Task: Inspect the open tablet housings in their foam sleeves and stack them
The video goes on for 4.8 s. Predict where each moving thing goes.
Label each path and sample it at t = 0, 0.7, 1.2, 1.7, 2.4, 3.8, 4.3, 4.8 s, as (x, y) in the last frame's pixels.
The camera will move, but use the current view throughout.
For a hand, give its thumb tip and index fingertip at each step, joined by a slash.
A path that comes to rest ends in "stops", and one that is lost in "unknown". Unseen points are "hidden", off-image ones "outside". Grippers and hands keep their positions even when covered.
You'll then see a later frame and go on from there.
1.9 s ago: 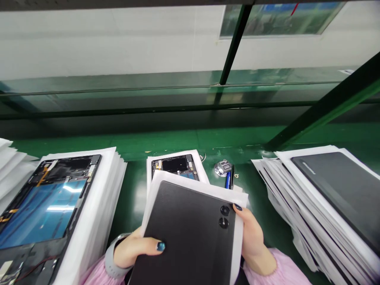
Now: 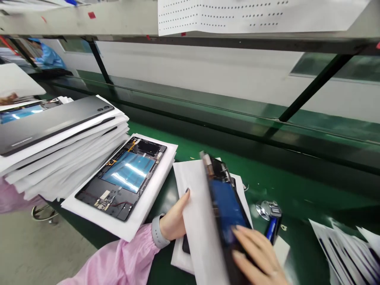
dark gray tablet housing: (229, 222) (211, 217) (211, 211) (212, 213) (215, 218) (223, 232) (224, 230) (226, 241)
white foam sleeve: (199, 218) (184, 220) (182, 214) (182, 215) (179, 216) (182, 229) (182, 229) (183, 237)
left hand: (192, 188)/(212, 201) (192, 188)/(209, 198) (192, 188)/(203, 193) (190, 188)/(200, 193) (188, 190)/(202, 190) (197, 196)/(211, 202) (197, 195)/(213, 203) (200, 201)/(215, 209)
right hand: (235, 268)/(226, 253) (234, 261)/(224, 260) (230, 258)/(218, 257) (228, 260)/(221, 256) (286, 232)/(256, 214) (257, 239)/(247, 234) (256, 233)/(247, 223) (255, 238)/(246, 227)

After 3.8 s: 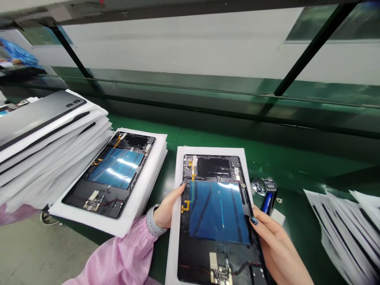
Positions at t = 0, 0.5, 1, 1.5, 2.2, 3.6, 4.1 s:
dark gray tablet housing: (217, 215) (218, 213) (221, 222) (227, 229) (228, 230) (213, 208) (215, 200)
white foam sleeve: (176, 218) (177, 218) (179, 225) (182, 227) (182, 226) (177, 210) (182, 204)
left hand: (188, 184)/(204, 188) (188, 184)/(206, 188) (192, 189)/(209, 194) (189, 188)/(208, 195) (191, 191)/(208, 196) (186, 180)/(190, 181) (189, 179)/(190, 171)
right hand: (251, 217)/(242, 213) (249, 211)/(242, 202) (249, 215)/(241, 206) (252, 221)/(247, 218) (250, 224)/(246, 221) (241, 209)/(232, 205) (240, 207)/(236, 201)

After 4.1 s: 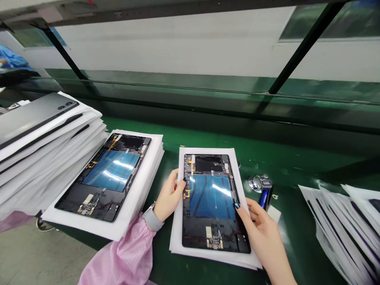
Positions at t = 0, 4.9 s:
dark gray tablet housing: (212, 199) (211, 244)
dark gray tablet housing: (376, 205) (204, 207)
white foam sleeve: (362, 202) (251, 210)
left hand: (186, 179)/(187, 171) (178, 193)/(186, 198)
right hand: (236, 206)/(233, 200) (270, 184)/(236, 180)

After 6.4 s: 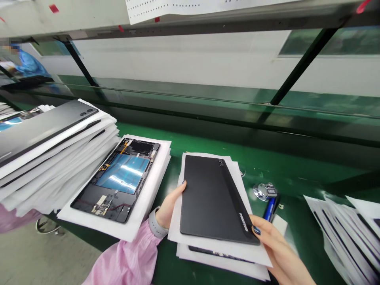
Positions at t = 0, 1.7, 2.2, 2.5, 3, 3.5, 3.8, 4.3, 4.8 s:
dark gray tablet housing: (213, 198) hidden (238, 225) (219, 231) (220, 234) (220, 234) (218, 231) (217, 232) (219, 233)
white foam sleeve: (240, 194) hidden (303, 254) (277, 247) (281, 249) (271, 258) (269, 257) (268, 257) (271, 258)

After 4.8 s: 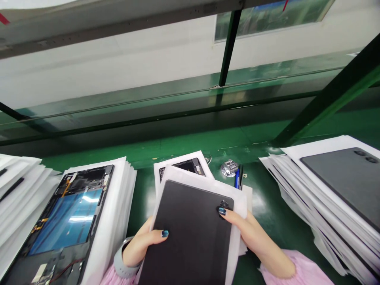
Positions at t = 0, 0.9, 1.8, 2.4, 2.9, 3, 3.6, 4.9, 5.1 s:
dark gray tablet housing: (189, 236) (191, 236) (172, 213) (179, 200) (170, 207) (169, 207) (176, 211) (184, 212) (185, 212)
white foam sleeve: (236, 236) (236, 237) (194, 182) (160, 245) (143, 238) (141, 240) (136, 241) (145, 239) (146, 238)
left hand: (166, 232)/(174, 215) (167, 233)/(177, 215) (153, 202)/(160, 204) (146, 203)/(167, 192) (138, 207)/(164, 204) (144, 211)/(164, 205) (143, 212)/(156, 214) (153, 211)/(162, 211) (153, 210)/(162, 212)
right hand: (221, 206)/(208, 200) (223, 202)/(211, 205) (211, 213)/(213, 219) (210, 209)/(203, 190) (197, 261)/(183, 239) (194, 265)/(181, 236) (219, 205)/(217, 209) (210, 212)/(211, 220) (213, 212)/(214, 218)

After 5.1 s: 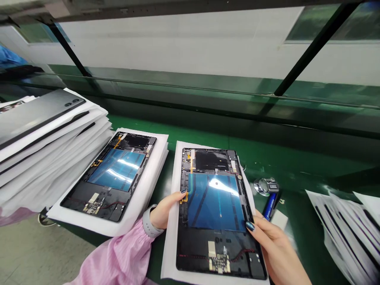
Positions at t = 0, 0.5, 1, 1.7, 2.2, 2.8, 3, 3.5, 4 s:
dark gray tablet housing: (216, 207) (216, 206) (217, 211) (220, 219) (221, 221) (225, 224) stops
white foam sleeve: (173, 212) (174, 212) (175, 214) (175, 218) stops
left hand: (187, 192)/(194, 197) (188, 191)/(194, 196) (190, 192)/(201, 200) (189, 190)/(203, 200) (191, 189)/(208, 195) (190, 188)/(200, 196) (190, 189)/(194, 200) (190, 189)/(199, 198) (190, 189)/(202, 191)
right hand: (245, 221)/(240, 226) (244, 222)/(239, 225) (254, 209)/(246, 191) (254, 218)/(248, 195) (256, 223)/(257, 201) (259, 224)/(258, 203) (259, 227)/(260, 205) (260, 226)/(259, 206) (259, 224)/(256, 203)

